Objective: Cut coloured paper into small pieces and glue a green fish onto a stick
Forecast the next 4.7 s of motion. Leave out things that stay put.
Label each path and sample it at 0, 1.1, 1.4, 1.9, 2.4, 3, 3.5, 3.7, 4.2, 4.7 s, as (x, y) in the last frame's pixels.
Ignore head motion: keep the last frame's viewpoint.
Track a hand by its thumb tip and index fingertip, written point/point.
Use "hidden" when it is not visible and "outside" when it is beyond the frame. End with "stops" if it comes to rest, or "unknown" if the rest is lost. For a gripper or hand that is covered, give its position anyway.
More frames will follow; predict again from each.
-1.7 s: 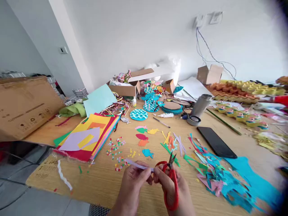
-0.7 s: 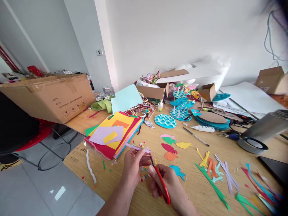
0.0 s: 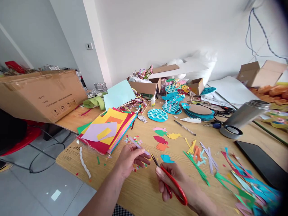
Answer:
red-handled scissors: (168, 177) (190, 203) (190, 202) (192, 205) (196, 212) outside outside outside outside outside
lilac paper strip: (139, 146) (156, 159) (156, 159) (159, 161) (161, 163) (170, 170) (178, 177) (181, 180) (190, 188) (208, 202)
left hand: (147, 149)/(148, 154) (166, 166)/(165, 170) (166, 166)/(165, 169) (167, 167)/(166, 170) (169, 170)/(169, 174) (181, 180)/(180, 183) (190, 190)/(189, 192) (194, 194)/(192, 197) (206, 209)/(201, 208) outside
right hand: (152, 169)/(160, 181) (169, 192)/(178, 203) (170, 188)/(178, 203) (172, 193)/(181, 206) (175, 197)/(186, 211) (182, 208)/outside outside outside outside outside

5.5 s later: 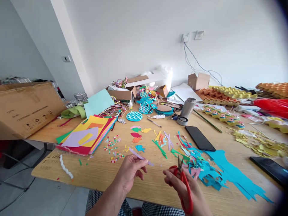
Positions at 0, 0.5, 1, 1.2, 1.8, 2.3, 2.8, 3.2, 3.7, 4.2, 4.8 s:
red-handled scissors: (182, 180) (135, 161) (122, 154) (126, 154) stops
lilac paper strip: (140, 157) (115, 159) (105, 146) (109, 144) stops
left hand: (150, 160)/(147, 162) (124, 160)/(125, 163) (112, 142)/(114, 143) (115, 141)/(118, 142) (117, 141)/(120, 143) (117, 141)/(119, 144) (117, 142)/(119, 143) (117, 142)/(119, 144) (118, 141)/(118, 144) (117, 141)/(118, 144) (116, 142)/(115, 144)
right hand: (166, 169)/(169, 172) (123, 160)/(130, 160) (113, 148)/(117, 159) (118, 148)/(121, 159) (116, 148)/(123, 161) (117, 148)/(123, 160) (117, 148)/(123, 158) (116, 150)/(124, 160) stops

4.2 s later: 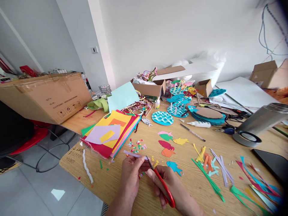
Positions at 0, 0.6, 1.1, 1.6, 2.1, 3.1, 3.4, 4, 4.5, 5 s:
red-handled scissors: (160, 180) (160, 179) (161, 178) (168, 167) (172, 165) (160, 180) stops
lilac paper strip: (135, 155) (136, 155) (136, 155) (142, 159) (146, 164) (145, 158) (146, 158) stops
left hand: (147, 156)/(147, 159) (143, 155)/(142, 156) (143, 155)/(141, 158) (150, 160)/(148, 164) (150, 161)/(149, 162) stops
right hand: (146, 169)/(153, 182) (146, 170)/(154, 182) (145, 170)/(155, 178) (153, 164)/(161, 164) (159, 159)/(165, 161) (147, 168)/(153, 181) (147, 167)/(153, 181) (146, 168)/(153, 182) (145, 169)/(153, 180) (146, 167)/(153, 179)

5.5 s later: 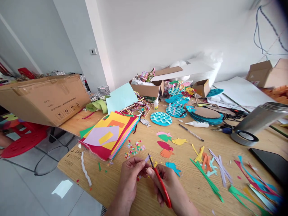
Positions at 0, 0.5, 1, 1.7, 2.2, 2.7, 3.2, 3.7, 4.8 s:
red-handled scissors: (160, 178) (162, 178) (161, 182) (161, 184) (161, 185) (161, 184) (161, 185) (160, 184) (161, 180)
lilac paper strip: (146, 160) (141, 158) (142, 162) (141, 165) (140, 165) (141, 166) (141, 166) (141, 166) (141, 158)
left hand: (147, 161)/(146, 165) (141, 158)/(138, 161) (142, 163)/(139, 164) (141, 164)/(136, 165) (141, 165)/(136, 166) (141, 165)/(136, 166) (140, 166)/(136, 166) (140, 165)/(136, 166) (141, 158)/(139, 158)
right hand: (145, 166)/(154, 179) (146, 170)/(155, 182) (144, 176)/(154, 187) (145, 180)/(154, 188) (144, 180)/(155, 188) (145, 180)/(155, 190) (144, 181)/(155, 190) (144, 180)/(155, 189) (145, 172)/(154, 183)

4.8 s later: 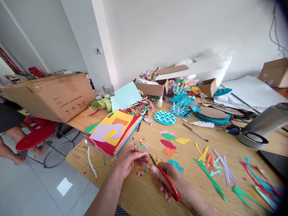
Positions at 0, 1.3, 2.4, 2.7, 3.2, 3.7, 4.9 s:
lilac paper strip: (144, 154) (151, 156) (151, 156) (151, 156) (151, 156) (145, 155) (145, 163)
left hand: (144, 154)/(142, 154) (152, 157)/(151, 160) (152, 157)/(151, 160) (152, 158)/(151, 159) (152, 158)/(151, 159) (146, 156)/(144, 157) (146, 163)/(144, 163)
right hand: (148, 167)/(157, 178) (149, 163)/(153, 175) (148, 164)/(154, 175) (148, 164)/(154, 175) (148, 164)/(155, 174) (146, 170)/(154, 180) (146, 173)/(154, 183)

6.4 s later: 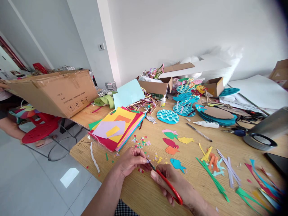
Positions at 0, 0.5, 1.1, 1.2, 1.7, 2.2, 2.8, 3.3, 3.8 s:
lilac paper strip: (147, 161) (147, 159) (144, 149) (147, 151) (151, 156) stops
left hand: (148, 161)/(145, 161) (147, 158)/(146, 159) (145, 149)/(143, 150) (147, 152)/(146, 153) (151, 157)/(151, 159) (152, 157)/(152, 161) (152, 158)/(153, 160) stops
right hand: (148, 172)/(157, 183) (147, 169)/(157, 180) (149, 167)/(157, 177) (149, 168)/(156, 177) (150, 164)/(155, 175) stops

